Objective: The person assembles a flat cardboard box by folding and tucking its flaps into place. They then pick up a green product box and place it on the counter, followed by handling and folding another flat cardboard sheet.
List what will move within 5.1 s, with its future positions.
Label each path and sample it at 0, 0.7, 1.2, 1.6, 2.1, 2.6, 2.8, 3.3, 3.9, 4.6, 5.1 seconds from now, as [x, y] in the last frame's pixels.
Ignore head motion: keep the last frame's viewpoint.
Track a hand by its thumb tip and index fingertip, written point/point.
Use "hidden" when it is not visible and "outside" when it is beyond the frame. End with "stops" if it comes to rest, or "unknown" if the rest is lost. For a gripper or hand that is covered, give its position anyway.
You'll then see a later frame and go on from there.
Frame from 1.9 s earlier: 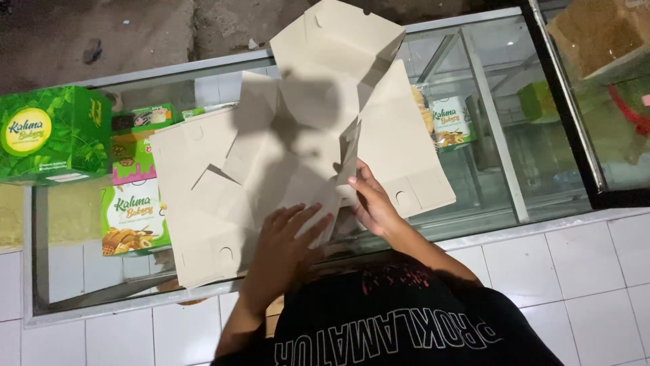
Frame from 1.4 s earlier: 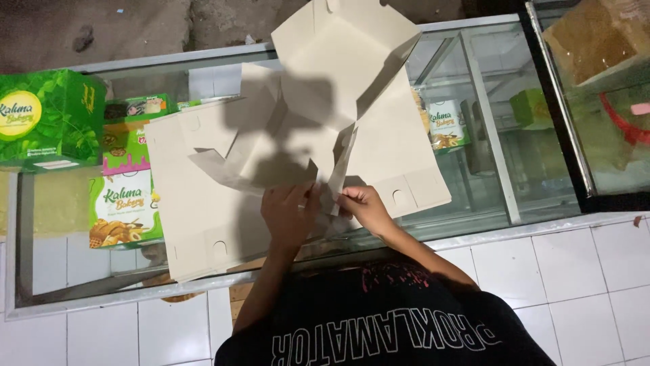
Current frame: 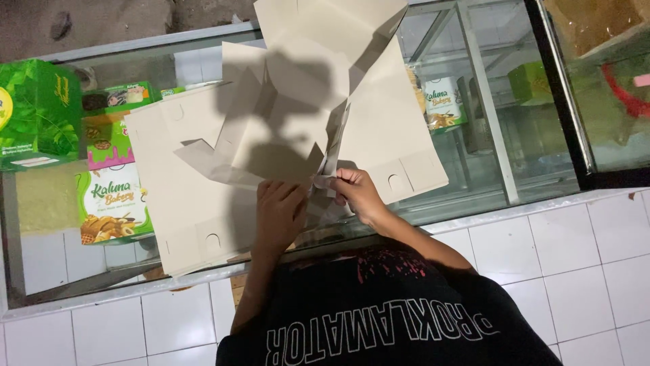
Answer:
green Kaluna Bakery folding box with plain cardboard interior: [303, 107] [302, 108] [304, 109] [306, 108] [304, 110] [307, 110] [306, 109] [306, 109] [232, 135] [239, 165] [238, 158]
left hand: [306, 199]/[306, 192] [335, 204]/[326, 174] [348, 210]/[332, 180] [349, 209]/[334, 178] [343, 203]/[333, 178] [334, 211]/[332, 182] [329, 211]/[328, 183] [252, 201]/[239, 168] [275, 263]/[281, 254] [367, 218]/[369, 213] [362, 181]/[362, 163]
right hand: [329, 181]/[323, 183] [345, 182]/[341, 183] [345, 181]/[340, 180] [342, 182]/[338, 183] [352, 184]/[342, 188] [344, 190]/[345, 168] [332, 209]/[325, 180] [333, 205]/[340, 190] [346, 184]/[342, 178] [374, 180]/[359, 163] [365, 183]/[364, 154]

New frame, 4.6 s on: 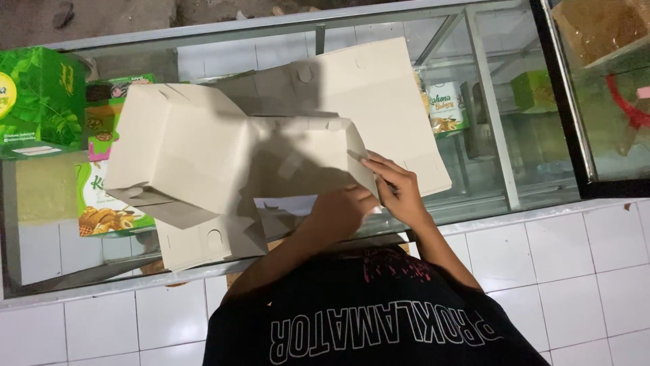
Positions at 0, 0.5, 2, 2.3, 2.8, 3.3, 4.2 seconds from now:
green Kaluna Bakery folding box with plain cardboard interior: [244, 158] [243, 150] [250, 144] [248, 150] [250, 163] [242, 162] [243, 175]
left hand: [370, 215]/[372, 210] [367, 178]/[367, 159] [344, 195]/[330, 194] [344, 193]/[339, 190] [332, 221]/[340, 195] [318, 196]/[330, 179] [346, 185]/[344, 153]
right hand: [378, 177]/[364, 160] [369, 180]/[369, 151] [378, 153]/[380, 148] [372, 156]/[375, 153] [360, 156]/[367, 153] [363, 151]/[364, 132] [381, 154]/[367, 142]

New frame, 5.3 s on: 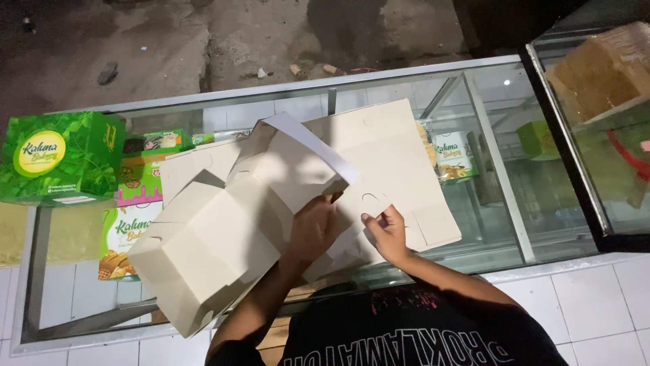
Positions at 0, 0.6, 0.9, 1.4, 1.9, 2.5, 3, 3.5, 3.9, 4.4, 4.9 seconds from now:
left hand: [335, 211]/[334, 211] [337, 214]/[348, 190] [343, 214]/[358, 191] [350, 214]/[357, 190] [350, 218]/[356, 193] [338, 214]/[349, 185] [351, 214]/[352, 187] [344, 211]/[351, 183] [353, 218]/[352, 183] [352, 219]/[360, 189] [344, 216]/[359, 185]
right hand: [365, 217]/[366, 208] [352, 196]/[350, 196] [365, 197]/[361, 192] [365, 198]/[362, 199] [367, 193]/[364, 191] [362, 191]/[359, 189] [359, 196]/[357, 193] [367, 194]/[366, 196] [366, 194]/[361, 195] [366, 193]/[363, 196] [376, 190]/[364, 197]

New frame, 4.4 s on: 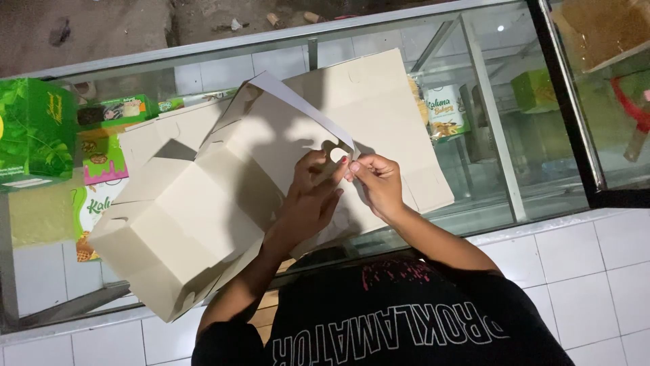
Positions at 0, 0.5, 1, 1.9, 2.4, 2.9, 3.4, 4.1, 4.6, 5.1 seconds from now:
green Kaluna Bakery folding box with plain cardboard interior: [225, 195] [228, 195] [219, 195] [263, 181] [271, 165] [267, 143] [268, 135] [275, 143] [279, 144] [281, 144]
left hand: [340, 193]/[347, 161] [332, 191]/[346, 157] [339, 202]/[322, 155] [357, 252]/[374, 220] [339, 209]/[330, 201] [316, 180]/[314, 177] [314, 166]/[311, 166] [329, 175]/[328, 169] [330, 178]/[329, 172] [336, 181]/[334, 175]
right hand: [354, 166]/[352, 169] [365, 162]/[353, 170] [338, 182]/[334, 152] [368, 147]/[378, 128] [338, 175]/[368, 117] [349, 158]/[359, 122] [343, 162]/[365, 122] [339, 176]/[366, 136] [342, 171]/[371, 137] [346, 179]/[376, 143]

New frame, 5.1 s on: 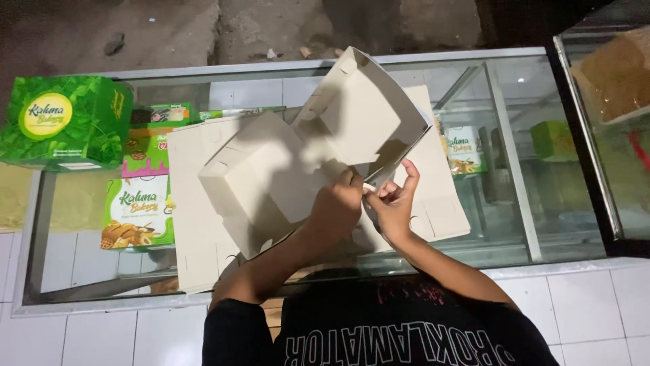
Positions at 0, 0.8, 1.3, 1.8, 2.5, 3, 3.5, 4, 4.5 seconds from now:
left hand: [358, 193]/[357, 188] [360, 196]/[362, 188] [360, 199]/[363, 189] [346, 194]/[343, 185] [348, 202]/[350, 192] [350, 204]/[351, 195] [361, 194]/[348, 175] [361, 202]/[353, 179] [353, 203]/[348, 187]
right hand: [367, 193]/[401, 161] [369, 194]/[405, 163] [362, 199]/[396, 166] [352, 199]/[353, 194] [354, 201]/[359, 200] [357, 202]/[359, 198] [344, 230]/[347, 210] [338, 241]/[339, 204] [332, 247]/[328, 221]

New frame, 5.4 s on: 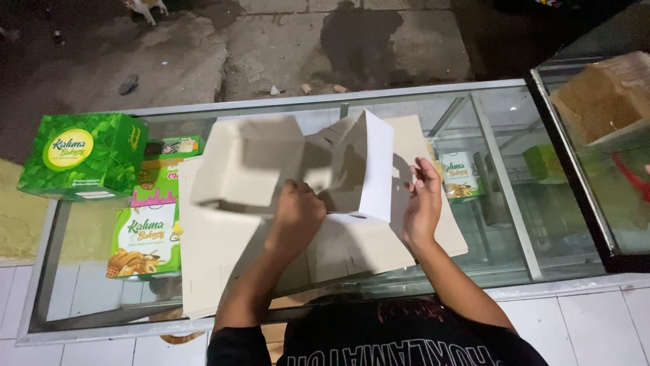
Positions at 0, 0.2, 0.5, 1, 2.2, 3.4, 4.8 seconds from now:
green Kaluna Bakery folding box with plain cardboard interior: [300, 171] [316, 171] [318, 169] [316, 155] [364, 177] [368, 214] [374, 204]
left hand: [312, 199]/[308, 206] [312, 201]/[310, 210] [309, 211]/[307, 214] [280, 170]/[253, 144] [310, 185]/[290, 137] [300, 205]/[299, 169] [315, 257]/[329, 198]
right hand: [419, 182]/[423, 161] [404, 197]/[416, 163] [389, 205]/[396, 171] [379, 221]/[376, 207] [413, 170]/[416, 123] [405, 202]/[402, 181] [408, 254]/[421, 208]

